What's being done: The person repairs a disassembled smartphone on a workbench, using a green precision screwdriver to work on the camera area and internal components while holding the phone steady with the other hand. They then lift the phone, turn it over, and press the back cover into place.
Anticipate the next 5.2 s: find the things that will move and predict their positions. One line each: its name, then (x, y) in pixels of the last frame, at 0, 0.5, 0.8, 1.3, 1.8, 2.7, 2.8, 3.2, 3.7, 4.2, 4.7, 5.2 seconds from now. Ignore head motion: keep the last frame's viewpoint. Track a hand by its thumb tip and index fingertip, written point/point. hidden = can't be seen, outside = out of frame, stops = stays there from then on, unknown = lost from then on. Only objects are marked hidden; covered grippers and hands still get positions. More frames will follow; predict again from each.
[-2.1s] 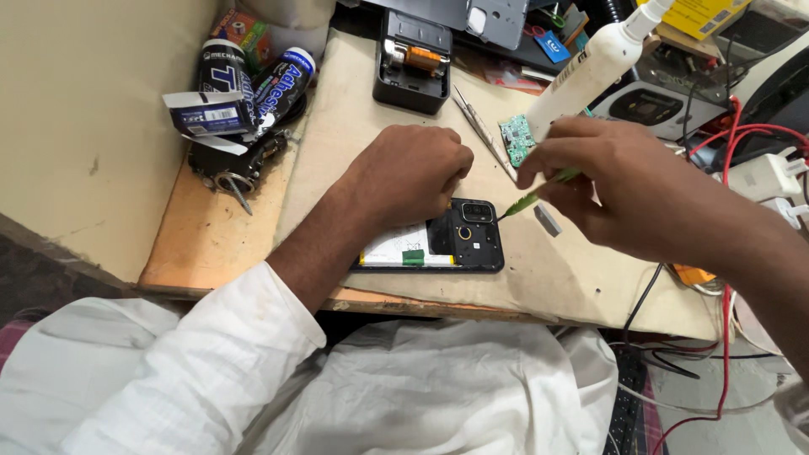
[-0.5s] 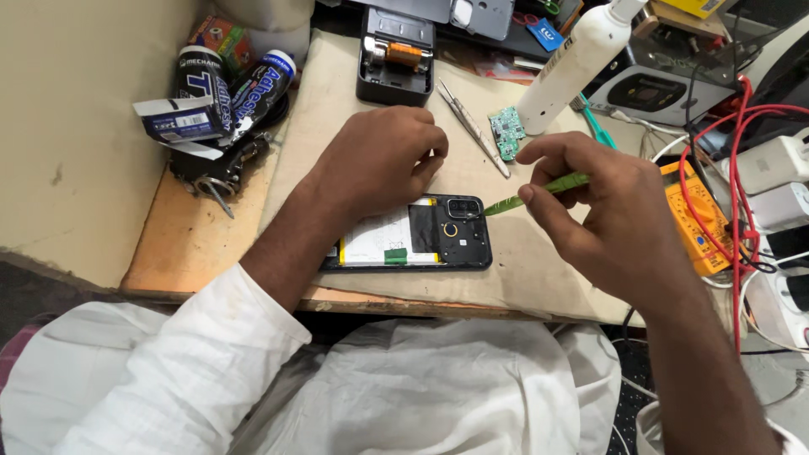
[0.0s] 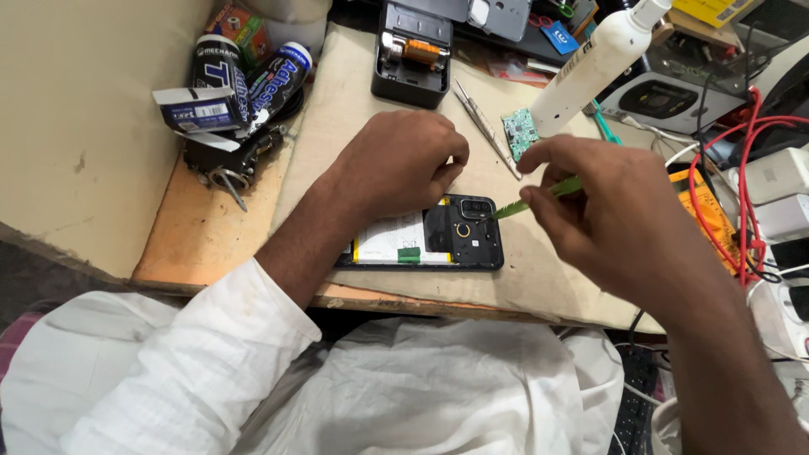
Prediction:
green precision screwdriver: (533, 198) (534, 194) (531, 197) (509, 204) (513, 205) (547, 181) (518, 199) (506, 202) (501, 212) (539, 212) (592, 202) (804, 288)
left hand: (455, 169)/(450, 167) (454, 175)/(450, 175) (447, 175)/(444, 176) (448, 174)/(445, 176) (446, 176)/(443, 178) (514, 222)/(504, 188) (519, 225)/(508, 185) (515, 238)/(517, 192) (458, 224)/(481, 203) (460, 212)/(467, 203) (397, 135)/(397, 122) (397, 151)/(415, 141)
right hand: (525, 196)/(525, 168) (526, 171)/(547, 177) (524, 177)/(546, 183) (520, 186)/(588, 208) (513, 209)/(548, 202) (512, 190)/(532, 153) (505, 184)/(528, 147) (516, 179)/(508, 123) (509, 207)/(543, 215) (539, 216)/(538, 208) (621, 245)/(617, 222) (759, 327)/(760, 319)

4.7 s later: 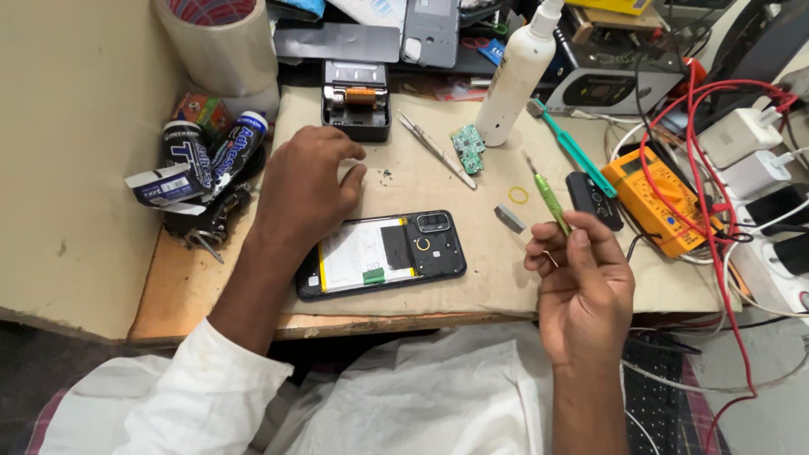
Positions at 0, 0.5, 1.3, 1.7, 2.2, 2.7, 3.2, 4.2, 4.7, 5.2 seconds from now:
green precision screwdriver: (549, 197) (735, 244) (706, 240) (653, 245) (573, 371) (697, 288) (656, 240) (464, 211) (462, 211) (446, 227)
left hand: (361, 170)/(359, 158) (364, 184)/(379, 172) (378, 180)/(384, 169) (383, 171)/(386, 131) (388, 424)/(373, 349) (407, 376)/(370, 285) (354, 323)/(315, 256) (415, 302)/(417, 244) (417, 304)/(416, 241) (413, 281)/(414, 198)
right hand: (583, 233)/(576, 211) (706, 289)/(703, 282) (693, 285)/(692, 236) (661, 313)/(662, 249) (571, 382)/(562, 345) (677, 279)/(679, 252) (657, 237)/(636, 237) (460, 210)/(465, 178) (455, 207)/(468, 180) (449, 201)/(502, 224)

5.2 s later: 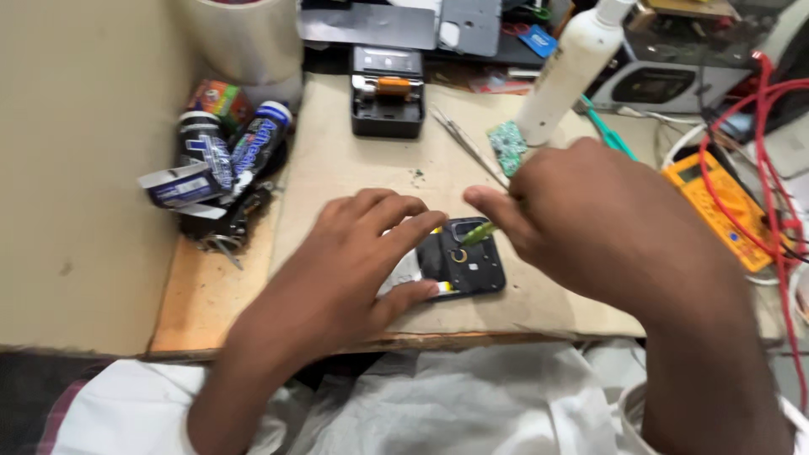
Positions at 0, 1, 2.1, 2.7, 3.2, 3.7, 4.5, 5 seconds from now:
green precision screwdriver: (480, 233) (476, 207) (516, 230) (501, 271) (487, 269) (486, 277) (555, 232) (512, 224)
left hand: (447, 292)/(451, 202) (434, 292)/(386, 182) (428, 282)/(410, 218) (420, 275)/(403, 217) (421, 275)/(404, 216) (423, 275)/(404, 216) (423, 275)/(407, 221) (443, 204)/(440, 194)
right hand: (486, 204)/(542, 231) (468, 222)/(478, 207) (529, 242)/(530, 218) (519, 291)/(523, 272) (507, 297)/(506, 290) (502, 309)/(499, 300) (562, 248)/(582, 234) (522, 236)/(532, 220)

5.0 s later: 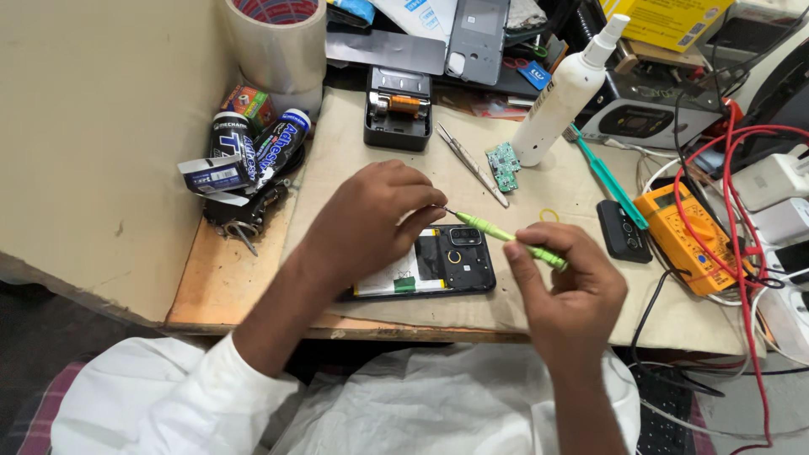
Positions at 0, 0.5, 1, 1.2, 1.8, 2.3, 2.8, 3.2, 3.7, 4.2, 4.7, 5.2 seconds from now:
green precision screwdriver: (506, 236) (524, 217) (546, 232) (542, 238) (534, 230) (527, 227) (522, 226) (498, 243) (505, 241) (496, 247) (522, 216) (533, 236)
left hand: (443, 214)/(441, 205) (453, 206)/(456, 190) (412, 183)/(409, 177) (404, 184)/(404, 178) (399, 180)/(406, 175) (396, 180)/(414, 162) (410, 178)/(414, 157) (408, 179)/(411, 162) (406, 181)/(410, 166) (405, 178)/(406, 171) stops
right hand: (514, 248)/(524, 234) (536, 226)/(545, 211) (553, 225)/(558, 207) (550, 225)/(552, 215) (537, 218)/(539, 208) (526, 215)/(530, 203) (514, 211)/(523, 203) (492, 201)/(562, 229) (508, 227)/(563, 230) (501, 242)/(530, 236) (508, 236)/(505, 209) (530, 242)/(522, 229)

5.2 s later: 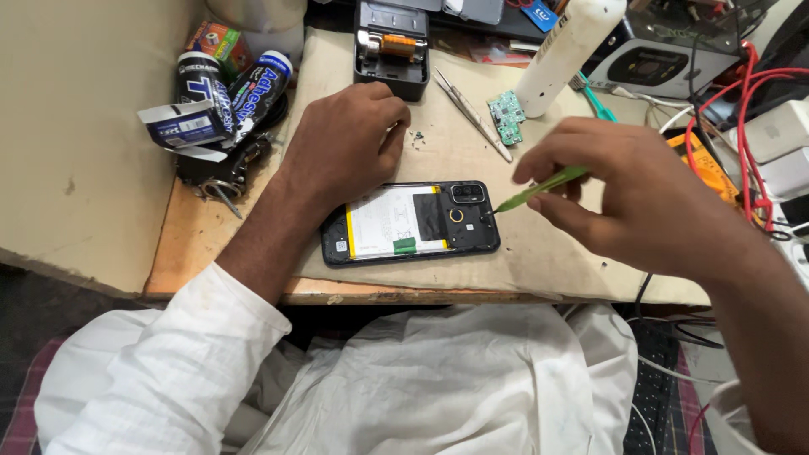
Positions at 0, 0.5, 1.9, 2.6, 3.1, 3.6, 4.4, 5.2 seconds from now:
green precision screwdriver: (538, 190) (549, 229) (554, 179) (543, 176) (537, 185) (537, 188) (543, 233) (519, 184)
left hand: (399, 129)/(398, 127) (398, 131)/(397, 126) (394, 135)/(395, 130) (397, 134)/(398, 131) (404, 126)/(407, 101) (422, 150)/(422, 138) (418, 151)/(415, 148) (430, 153)/(429, 142)
right hand: (535, 197)/(527, 182) (554, 238)/(557, 221) (558, 182)/(582, 132) (541, 176)/(555, 128) (530, 171)/(547, 158) (525, 198)/(517, 157) (553, 239)/(555, 225) (520, 189)/(529, 175)

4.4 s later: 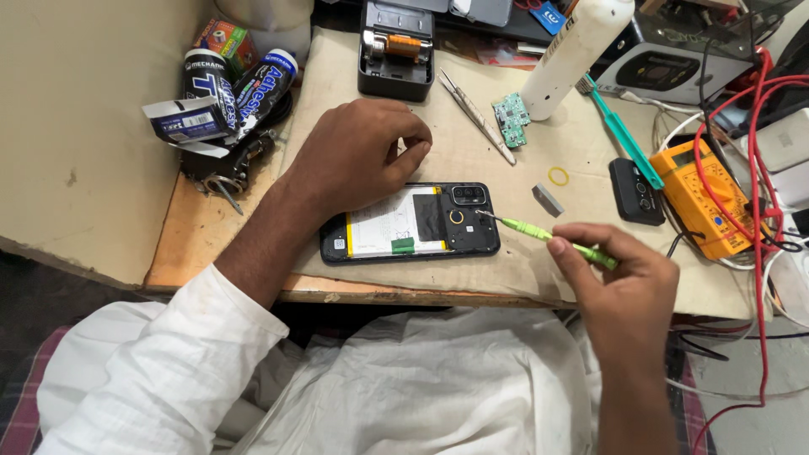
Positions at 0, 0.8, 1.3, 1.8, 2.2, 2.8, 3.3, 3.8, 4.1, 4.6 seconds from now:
green precision screwdriver: (549, 238) (525, 187) (586, 202) (562, 205) (549, 196) (532, 196) (516, 196) (520, 197) stops
left hand: (423, 152)/(420, 149) (435, 154)/(434, 143) (395, 133)/(401, 105) (412, 139)/(422, 112) (446, 123)/(445, 34) (538, 230)/(539, 140) (501, 212)/(506, 183) (528, 205)/(531, 193) (521, 209)/(522, 187) (475, 214)/(458, 186)
right hand: (558, 244)/(561, 230) (526, 192)/(535, 178) (585, 192)/(594, 148) (558, 193)/(554, 156) (542, 185)/(538, 146) (526, 187)/(547, 188) (501, 120)/(515, 87) (530, 146)/(532, 92) (493, 163)/(491, 103) (527, 190)/(515, 144)

